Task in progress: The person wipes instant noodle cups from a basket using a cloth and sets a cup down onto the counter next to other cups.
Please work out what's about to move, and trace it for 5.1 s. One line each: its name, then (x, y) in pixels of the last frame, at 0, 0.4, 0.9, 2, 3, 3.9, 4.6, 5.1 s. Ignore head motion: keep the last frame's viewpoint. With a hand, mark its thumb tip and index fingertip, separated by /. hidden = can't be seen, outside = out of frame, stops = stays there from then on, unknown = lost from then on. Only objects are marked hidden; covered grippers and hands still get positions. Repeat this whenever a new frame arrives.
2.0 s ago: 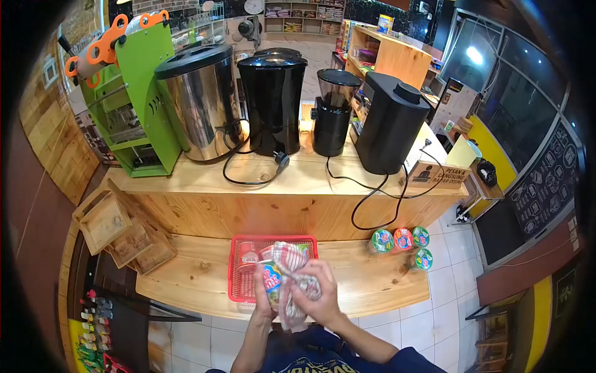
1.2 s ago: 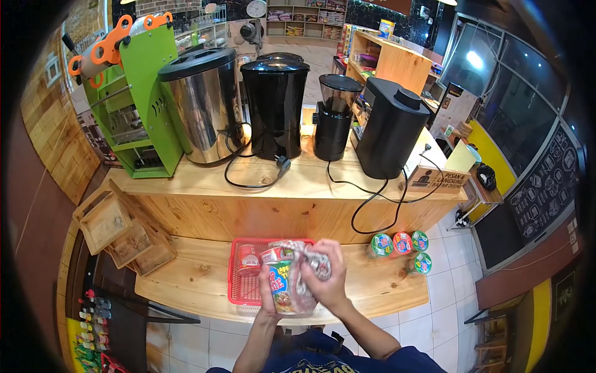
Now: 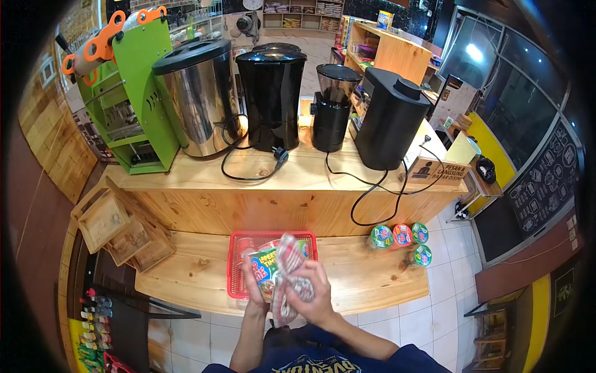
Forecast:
green instant noodle cup: (265, 271) (282, 286) (282, 287) (267, 278) (265, 277) (280, 288) stops
red and white checkered cloth: (290, 281) (309, 273) (308, 273) (284, 281) (286, 275) (306, 272) stops
left hand: (241, 257)/(272, 248) (260, 264)/(291, 259) (263, 265)/(294, 257) (256, 260)/(277, 252) (251, 261)/(276, 256) (265, 267)/(289, 259) (258, 268)/(282, 261) (258, 268)/(286, 259)
right hand: (289, 289)/(296, 274) (304, 268)/(312, 253) (305, 263)/(313, 248) (285, 294)/(289, 278) (284, 287)/(290, 270) (300, 265)/(308, 248) (293, 280)/(301, 264) (296, 270)/(303, 255)

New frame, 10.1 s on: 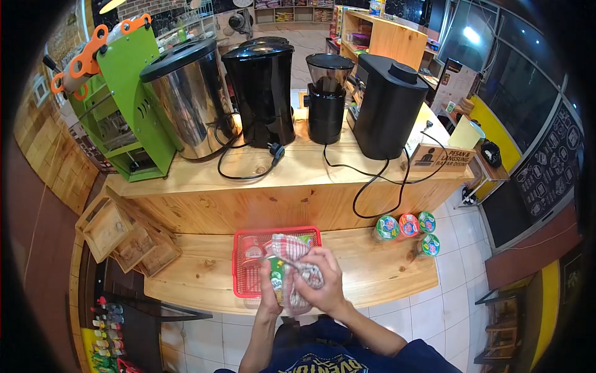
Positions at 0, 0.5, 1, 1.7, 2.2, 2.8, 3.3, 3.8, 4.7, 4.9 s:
red and white checkered cloth: (298, 272) (296, 278) (296, 280) (306, 267) (303, 268) (310, 262) (310, 266) (308, 266) (292, 281) (306, 269)
right hand: (297, 276)/(304, 261) (293, 284)/(299, 268) (294, 288)/(300, 273) (304, 263)/(312, 249) (301, 271)/(310, 257) (309, 262)/(316, 247) (308, 263)/(317, 249) (305, 266)/(314, 251) (294, 288)/(300, 272) (304, 264)/(312, 249)

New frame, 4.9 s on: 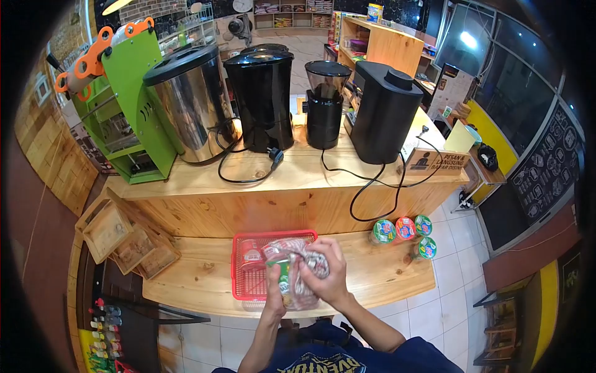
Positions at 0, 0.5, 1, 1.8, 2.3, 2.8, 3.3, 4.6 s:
right hand: (303, 265)/(311, 250) (302, 277)/(308, 261) (303, 281)/(310, 266) (300, 262)/(308, 247) (298, 256)/(305, 240) (301, 255)/(307, 240) (300, 264)/(307, 249) (300, 261)/(306, 245)

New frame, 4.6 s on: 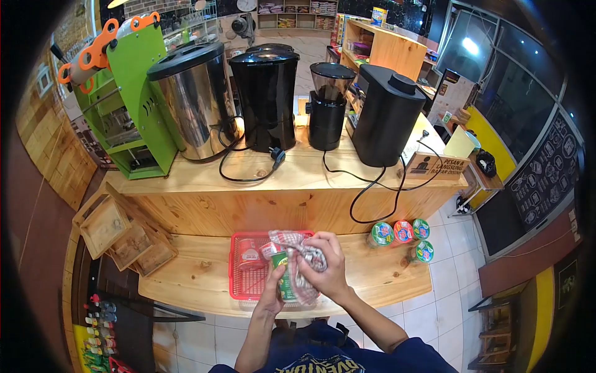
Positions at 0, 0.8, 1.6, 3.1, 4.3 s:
green instant noodle cup: (283, 276) (268, 269) (281, 285) (274, 285) (289, 277)
red and white checkered cloth: (304, 265) (286, 284) (302, 269) (295, 273) (312, 260)
left hand: (279, 264)/(288, 255) (260, 255)/(271, 247) (267, 266)/(292, 254) (252, 264)/(283, 258) (270, 256)/(300, 249)
right hand: (300, 261)/(307, 245) (288, 294)/(292, 278) (300, 267)/(307, 249) (293, 277)/(300, 260) (307, 256)/(315, 240)

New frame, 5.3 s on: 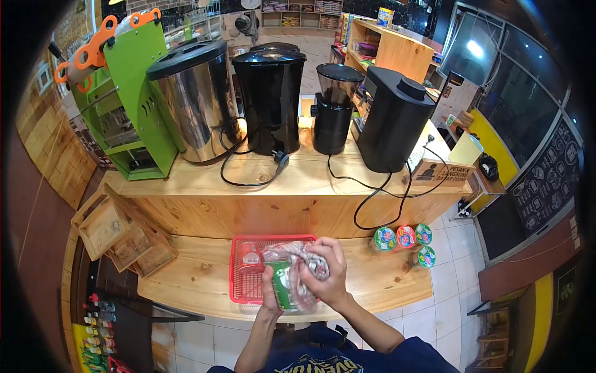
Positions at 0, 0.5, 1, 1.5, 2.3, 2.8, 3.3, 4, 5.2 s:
green instant noodle cup: (281, 284) (280, 284) (284, 291) (281, 290) (279, 289) (271, 272) (266, 274) (275, 291) (284, 295)
red and white checkered cloth: (305, 270) (304, 273) (310, 278) (307, 277) (301, 282) (288, 295) (289, 296) (298, 282) (311, 281)
left hand: (263, 264)/(291, 256) (263, 265)/(290, 259) (266, 272)/(293, 265) (262, 270)/(286, 265) (264, 269)/(282, 264) (250, 260)/(267, 249) (247, 265)/(269, 255) (258, 271)/(285, 267) (261, 274)/(290, 265)
right hand: (302, 268)/(310, 253) (303, 269)/(309, 255) (306, 276)/(314, 262) (305, 275)/(313, 260) (300, 282)/(308, 267) (287, 308)/(291, 291) (288, 308)/(294, 292) (297, 287)/(304, 271) (305, 276)/(313, 261)

